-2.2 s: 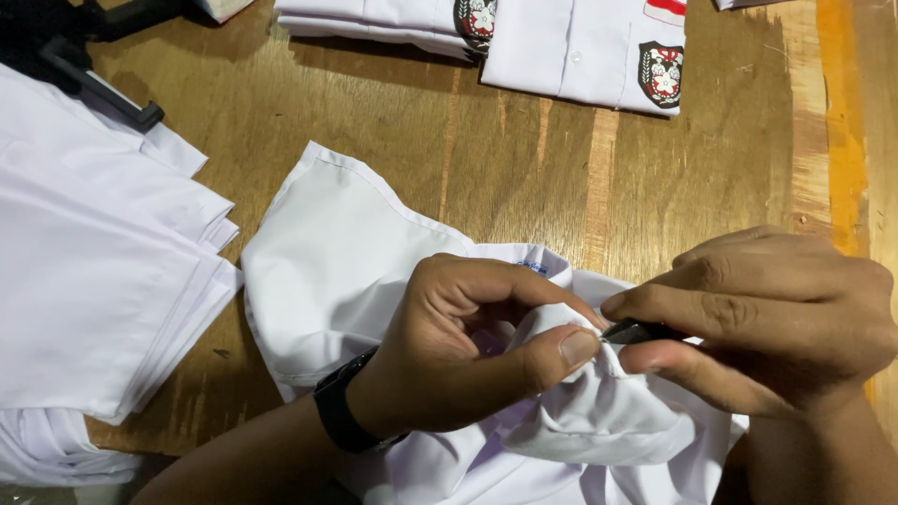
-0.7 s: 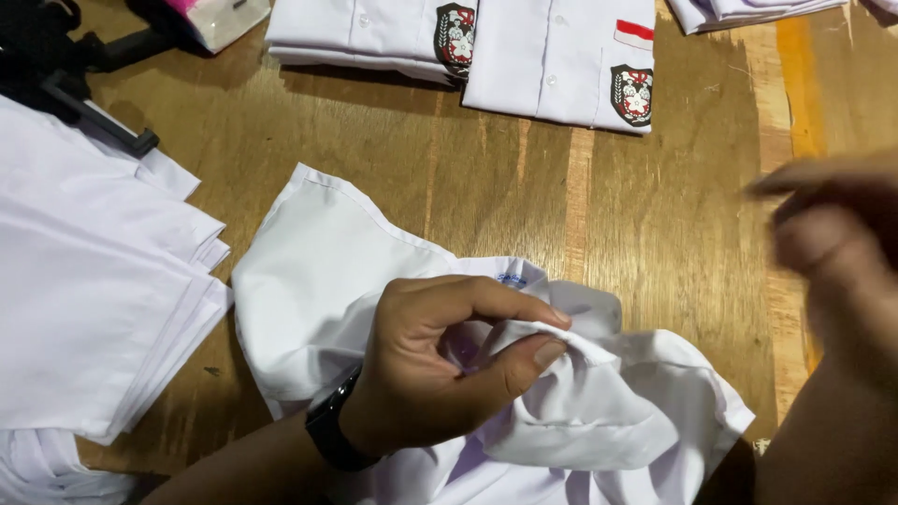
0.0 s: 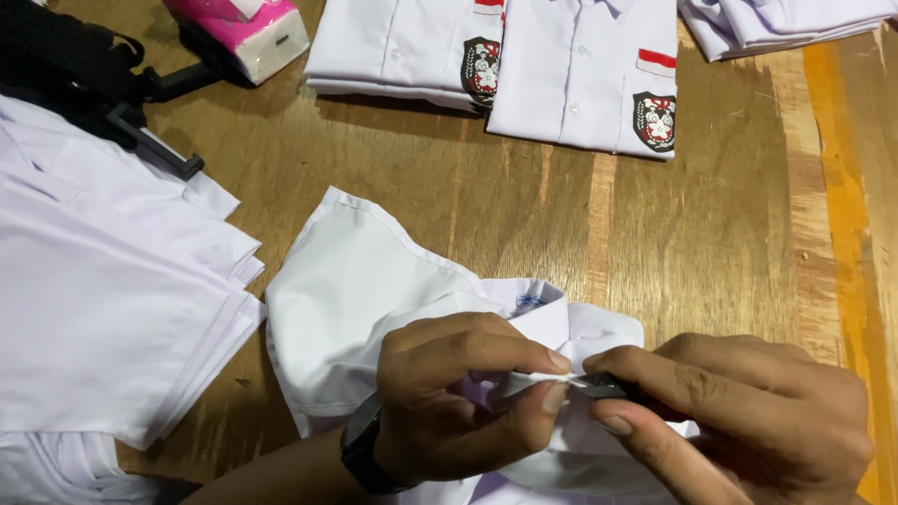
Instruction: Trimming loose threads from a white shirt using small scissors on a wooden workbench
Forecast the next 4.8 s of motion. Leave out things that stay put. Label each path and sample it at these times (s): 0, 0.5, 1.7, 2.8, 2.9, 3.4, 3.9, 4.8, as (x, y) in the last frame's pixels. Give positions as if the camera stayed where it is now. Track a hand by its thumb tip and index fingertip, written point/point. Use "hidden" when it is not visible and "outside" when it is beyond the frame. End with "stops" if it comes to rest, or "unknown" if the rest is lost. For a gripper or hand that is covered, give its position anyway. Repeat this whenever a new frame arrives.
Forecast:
crumpled white shirt: (470, 386) (471, 386) (472, 387) (463, 461) (459, 469) (450, 482) (466, 476) (521, 485)
black and pink thread snips: (624, 389) (625, 384) (630, 378) (776, 374) (841, 383) outside outside hidden
left hand: (556, 384)/(556, 367) (555, 381)/(556, 364) (556, 377)/(556, 360) (593, 416)/(581, 388) (592, 424)/(572, 376) outside/(578, 488) (566, 445)/(587, 454) (574, 385)/(588, 344)
right hand: (594, 404)/(602, 368) (591, 384)/(597, 362) (596, 379)/(602, 359) (709, 366)/(701, 361) (815, 346)/(795, 372) (642, 496)/(655, 493) outside/(737, 502) unknown

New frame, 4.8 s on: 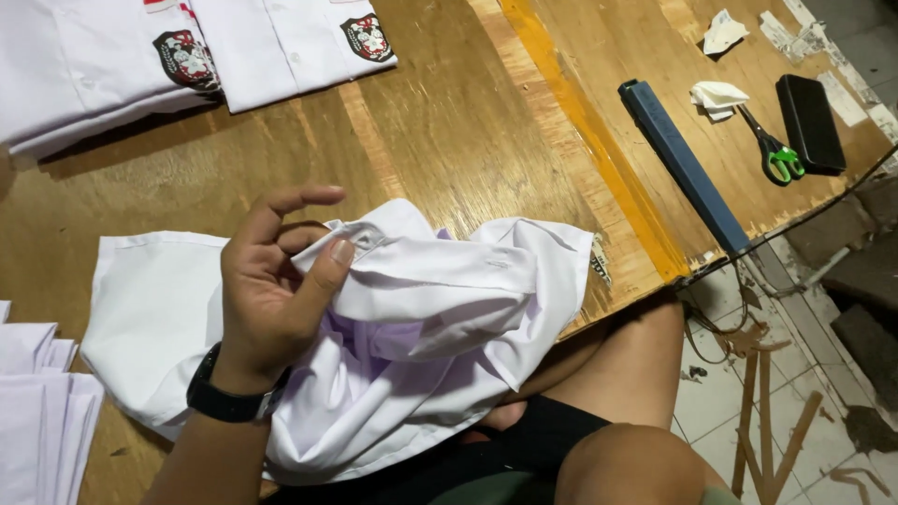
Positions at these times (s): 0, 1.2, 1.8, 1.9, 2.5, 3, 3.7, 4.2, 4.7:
crumpled white shirt: (358, 337) (279, 334) (294, 331) (298, 330) (286, 338) (284, 337) (289, 338) (276, 331) (284, 331)
black and pink thread snips: hidden (460, 280) (424, 351) (439, 328) (435, 246) (443, 273) (442, 243) (441, 271) (413, 272)
left hand: (349, 242)/(347, 210) (360, 262)/(360, 232) (366, 280)/(361, 267) (366, 282)/(365, 270) (360, 277)/(383, 279) (372, 268)/(382, 267) (375, 264)/(380, 263) (355, 251)/(365, 247) (363, 260)/(372, 252)
right hand: (529, 403)/(528, 396) (409, 257)/(411, 238) (409, 279)/(388, 273) (408, 273)/(398, 262) (412, 273)/(409, 274) (398, 268)/(400, 259) (421, 244)/(412, 255) (427, 279)/(434, 253) (402, 273)/(411, 253)

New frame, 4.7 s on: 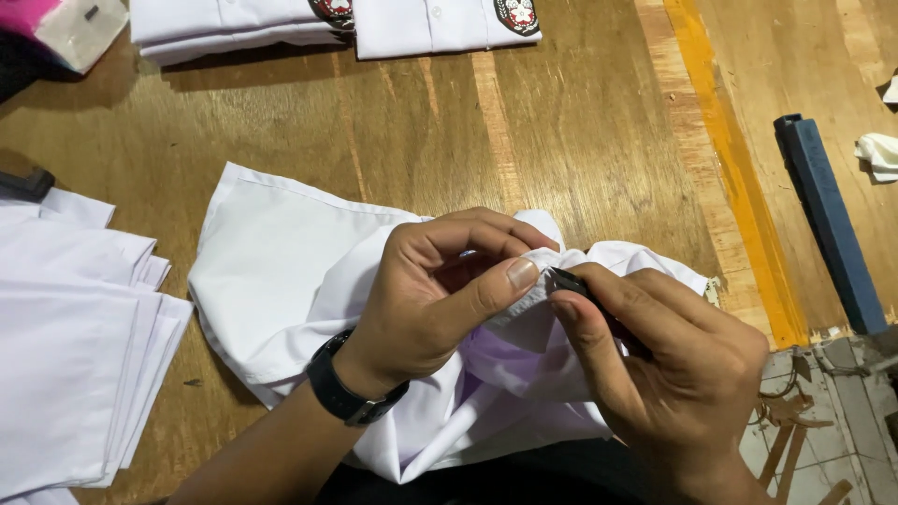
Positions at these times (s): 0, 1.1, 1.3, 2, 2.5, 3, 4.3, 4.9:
crumpled white shirt: (421, 330) (425, 330) (426, 331) (426, 330) (492, 337) (498, 337) (441, 344) (454, 361)
black and pink thread snips: (596, 306) (602, 305) (603, 306) (650, 299) (768, 250) (811, 294) stops
left hand: (527, 273)/(535, 265) (531, 274)/(538, 270) (532, 276)/(537, 272) (534, 268)/(542, 266) (527, 252)/(534, 248) (457, 347)/(455, 328) (428, 341)/(425, 327) (463, 373)/(453, 346)
right hand: (560, 294)/(569, 273) (555, 297)/(566, 270) (554, 296)/(566, 275) (598, 277)/(603, 265) (737, 229)/(762, 217) (742, 245)/(738, 218) (490, 151)/(462, 107) (646, 287)/(616, 229)

